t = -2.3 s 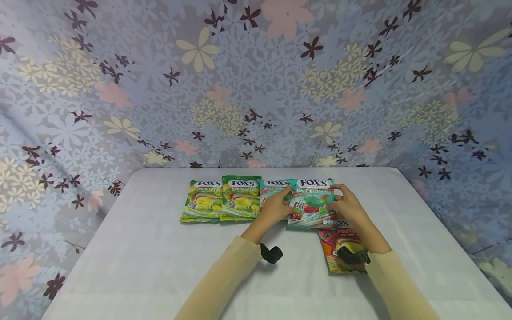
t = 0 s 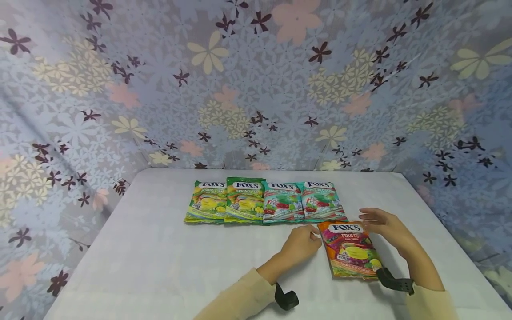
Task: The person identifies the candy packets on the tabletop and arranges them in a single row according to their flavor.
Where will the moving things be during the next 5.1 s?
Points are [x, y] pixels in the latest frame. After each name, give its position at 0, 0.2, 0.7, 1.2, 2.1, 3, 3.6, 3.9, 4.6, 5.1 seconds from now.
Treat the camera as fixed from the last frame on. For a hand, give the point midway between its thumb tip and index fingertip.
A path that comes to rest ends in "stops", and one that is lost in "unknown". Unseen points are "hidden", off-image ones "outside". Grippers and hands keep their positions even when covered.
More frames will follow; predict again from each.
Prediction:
orange Fox's Fruits candy packet: [351, 250] [351, 250] [352, 252] [350, 249] [319, 231] [308, 226] [311, 226] [319, 226] [339, 220] [351, 210]
left hand: [324, 235] [327, 240] [334, 244] [332, 242] [303, 223] [293, 217] [296, 219] [305, 218] [324, 215] [338, 214]
right hand: [365, 216] [371, 225] [371, 241] [372, 237] [342, 221] [334, 217] [337, 218] [343, 218] [363, 216] [376, 207]

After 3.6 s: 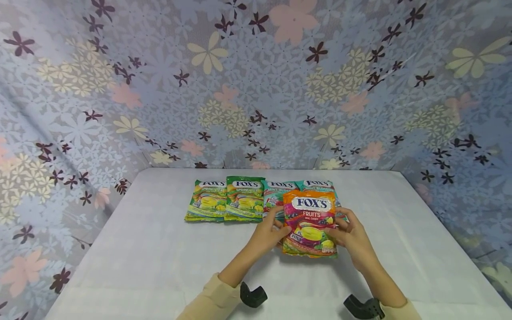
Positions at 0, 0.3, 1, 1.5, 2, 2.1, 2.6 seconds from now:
orange Fox's Fruits candy packet: [310, 223] [317, 223] [337, 217] [349, 208] [358, 201] [358, 200] hidden
left hand: [295, 216] [303, 216] [323, 213] [337, 212] [346, 216] [348, 215] unknown
right hand: [335, 215] [341, 216] [361, 214] [374, 205] [383, 198] [383, 197] unknown

